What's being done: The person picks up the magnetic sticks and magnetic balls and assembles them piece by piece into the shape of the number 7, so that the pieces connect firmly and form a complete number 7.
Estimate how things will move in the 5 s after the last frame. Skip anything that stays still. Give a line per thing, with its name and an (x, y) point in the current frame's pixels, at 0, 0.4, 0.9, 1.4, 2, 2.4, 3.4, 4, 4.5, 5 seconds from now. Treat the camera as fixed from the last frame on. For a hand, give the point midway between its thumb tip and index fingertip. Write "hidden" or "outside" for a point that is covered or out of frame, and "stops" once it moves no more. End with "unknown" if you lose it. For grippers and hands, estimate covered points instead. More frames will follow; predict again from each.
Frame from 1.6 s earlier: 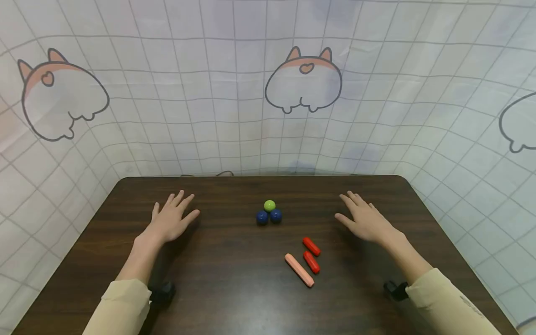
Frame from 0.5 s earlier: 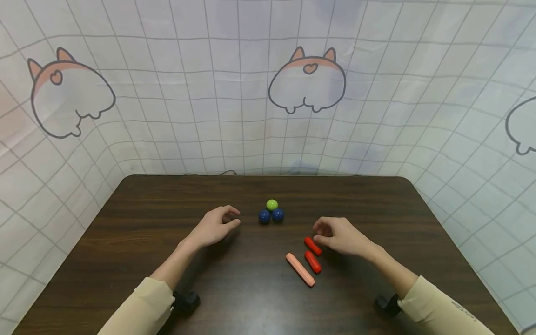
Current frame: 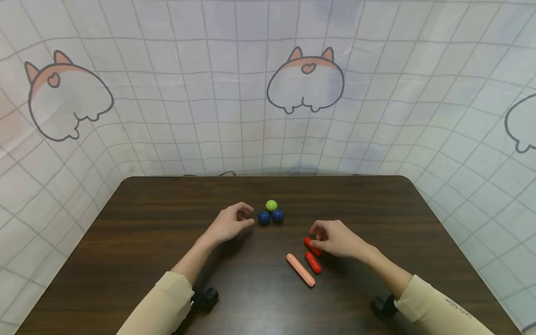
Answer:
dark blue magnetic ball: (264, 218) (264, 218) (264, 217) (264, 216) (261, 218) (260, 218) (260, 223) (260, 226) stops
short red magnetic stick: (312, 247) (313, 245) (312, 242) (312, 240) (309, 239) (307, 237) (296, 229) (289, 228) (282, 228) (276, 228)
left hand: (254, 214) (260, 217) (265, 215) (266, 213) (263, 215) (263, 216) (260, 222) (263, 224) stops
right hand: (308, 237) (308, 238) (307, 236) (308, 238) (305, 236) (302, 233) (293, 227) (288, 226) (282, 225) (277, 225)

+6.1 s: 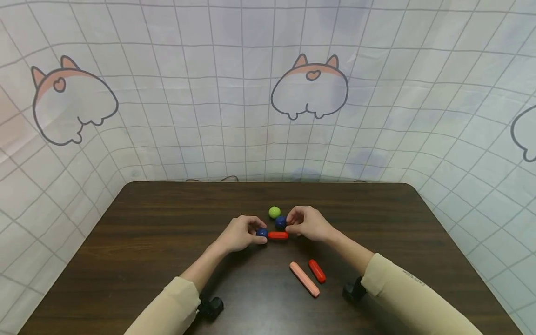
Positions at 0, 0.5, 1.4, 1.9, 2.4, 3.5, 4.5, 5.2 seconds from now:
dark blue magnetic ball: (262, 234) (260, 234) (260, 236) (258, 234) (255, 231) (258, 227) (260, 224) (260, 223)
dark blue magnetic ball: (281, 222) (281, 221) (282, 223) (286, 223) (289, 223) stops
short red magnetic stick: (278, 235) (276, 235) (275, 236) (274, 235) (272, 231) (273, 227) (276, 224) (276, 223)
right hand: (285, 224) (280, 218) (280, 220) (284, 220) (287, 219) (287, 222) (291, 219) (297, 221)

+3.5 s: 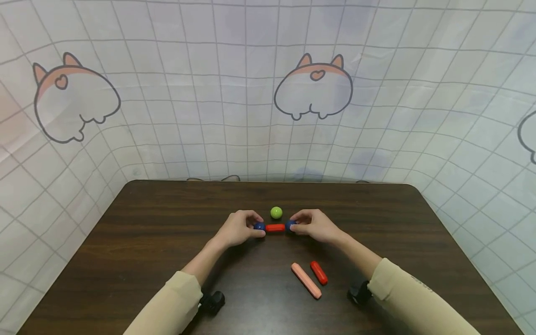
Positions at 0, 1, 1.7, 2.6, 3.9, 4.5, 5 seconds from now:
short red magnetic stick: (319, 273) (319, 273) (319, 273) (319, 273) (321, 270) (322, 267) (318, 262)
right hand: (289, 222) (293, 220) (299, 222) (312, 249) (314, 263) (315, 263) (312, 257)

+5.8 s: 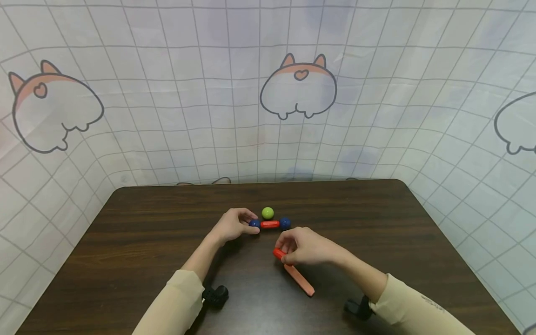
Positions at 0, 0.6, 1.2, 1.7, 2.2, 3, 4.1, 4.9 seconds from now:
short red magnetic stick: (283, 257) (272, 264) (262, 271) (260, 277) (257, 280) stops
right hand: (278, 252) (268, 258) (259, 266) (256, 271) (255, 273) (254, 275) (256, 273) (273, 257)

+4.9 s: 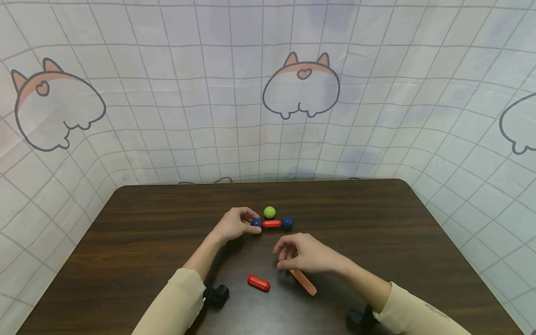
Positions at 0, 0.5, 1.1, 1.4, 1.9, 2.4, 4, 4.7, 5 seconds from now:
long peach magnetic stick: (301, 279) (301, 279) (301, 279) (301, 279) (301, 277) (300, 276) (295, 264) (293, 255) (291, 253)
right hand: (276, 257) (285, 253) (290, 260) (290, 265) (290, 267) (290, 270) (287, 251) (288, 241) (288, 239)

